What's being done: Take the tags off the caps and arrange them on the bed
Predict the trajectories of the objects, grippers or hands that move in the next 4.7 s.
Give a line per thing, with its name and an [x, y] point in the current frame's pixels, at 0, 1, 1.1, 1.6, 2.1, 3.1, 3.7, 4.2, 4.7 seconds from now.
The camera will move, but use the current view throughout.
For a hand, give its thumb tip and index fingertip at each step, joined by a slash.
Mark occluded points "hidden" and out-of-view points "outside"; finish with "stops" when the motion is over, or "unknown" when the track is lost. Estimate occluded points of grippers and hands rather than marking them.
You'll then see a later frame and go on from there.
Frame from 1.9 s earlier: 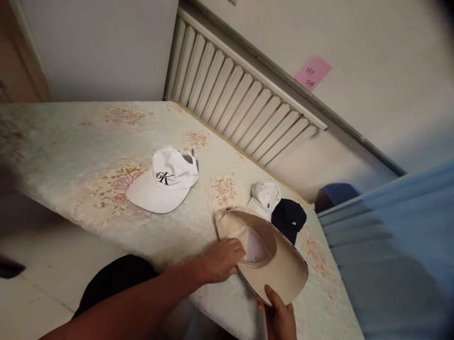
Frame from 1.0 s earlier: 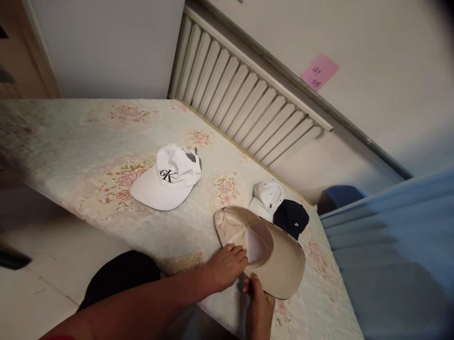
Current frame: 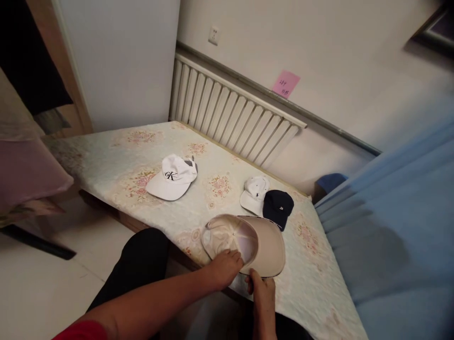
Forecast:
beige baseball cap: [243, 244] [243, 241] [243, 241] [242, 242] [242, 243] [242, 241] [240, 240] [238, 244] [235, 237]
left hand: [238, 269]/[240, 266] [228, 269]/[238, 259] [227, 270]/[237, 259] [228, 273]/[238, 261] [233, 274]/[242, 263] [223, 270]/[232, 263] [219, 271]/[224, 271] stops
right hand: [251, 267]/[248, 280] [249, 259]/[243, 273] [249, 260]/[243, 273] [248, 261]/[243, 273] [247, 262]/[242, 273] [250, 260]/[244, 271] [250, 255]/[249, 264] [240, 261]/[238, 274] [254, 254]/[250, 252]

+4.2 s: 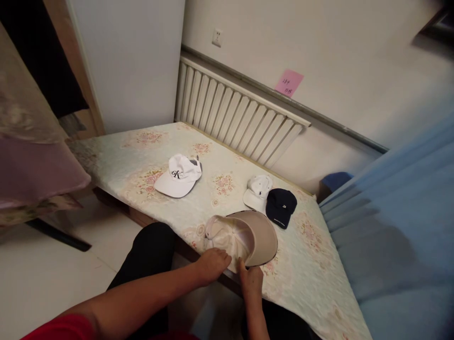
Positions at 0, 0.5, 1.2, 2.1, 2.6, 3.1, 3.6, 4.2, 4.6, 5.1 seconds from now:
beige baseball cap: [240, 239] [238, 232] [236, 232] [234, 229] [234, 229] [231, 228] [249, 225] [243, 231] [236, 238] [230, 243]
left hand: [225, 264]/[228, 263] [222, 264]/[228, 263] [218, 258]/[225, 253] unknown
right hand: [242, 255]/[241, 267] [256, 248]/[252, 247] [250, 247]/[250, 240] [260, 241]/[259, 230] [259, 243]/[261, 232] [247, 221]/[249, 216] [271, 224]/[269, 229] [267, 236]/[267, 233] [257, 253]/[259, 252] [254, 266]/[253, 258]

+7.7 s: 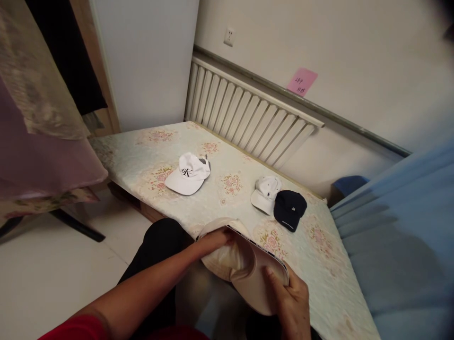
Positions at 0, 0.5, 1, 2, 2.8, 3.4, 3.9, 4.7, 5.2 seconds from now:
beige baseball cap: [242, 262] [245, 256] [244, 239] [242, 242] [251, 257] [241, 256] [242, 220] [242, 177] hidden
right hand: [267, 266]/[268, 257] [270, 268]/[268, 260] [265, 278]/[260, 262] [256, 277]/[245, 267] [270, 279]/[265, 264] [257, 289]/[247, 264] [257, 238]/[255, 227] [247, 185]/[249, 185] unknown

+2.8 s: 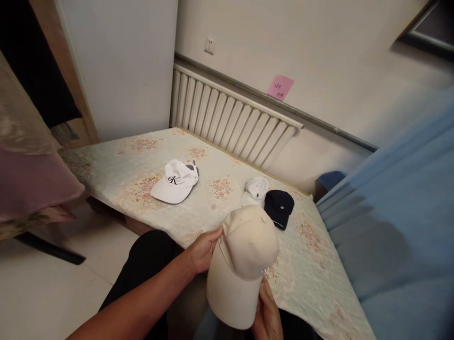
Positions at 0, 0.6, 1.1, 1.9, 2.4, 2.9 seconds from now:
beige baseball cap: [242, 262] [232, 262] [232, 224] [231, 181] hidden hidden
left hand: [226, 229]/[238, 234] [217, 222]/[226, 225] [212, 209]/[218, 214] [216, 207]/[215, 212] stops
right hand: [262, 281]/[258, 267] [250, 294]/[240, 270] [247, 241]/[245, 230] [236, 188]/[238, 189] unknown

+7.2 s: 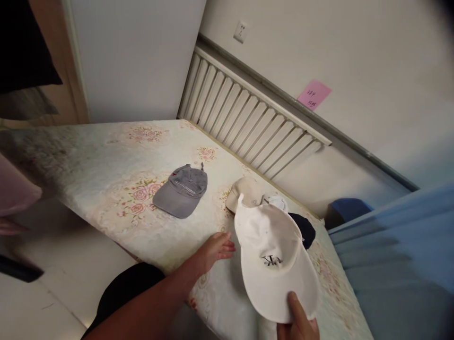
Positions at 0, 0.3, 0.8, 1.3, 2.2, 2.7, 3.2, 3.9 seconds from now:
white cap with black CK logo: [273, 258] [259, 275] [253, 284] [257, 282] [253, 280] stops
left hand: [231, 232]/[233, 239] [233, 236]/[241, 237] [233, 242]/[237, 237] [234, 248]/[234, 250] [230, 246]/[228, 247] [229, 245]/[226, 246] [230, 248]/[230, 247] [229, 241]/[232, 236]
right hand: [284, 302]/[290, 288] [282, 298]/[285, 292] [289, 309]/[296, 303] [234, 270]/[230, 260] [234, 251]/[236, 239] [236, 264]/[237, 252] [237, 267]/[234, 257] [237, 268]/[234, 257]

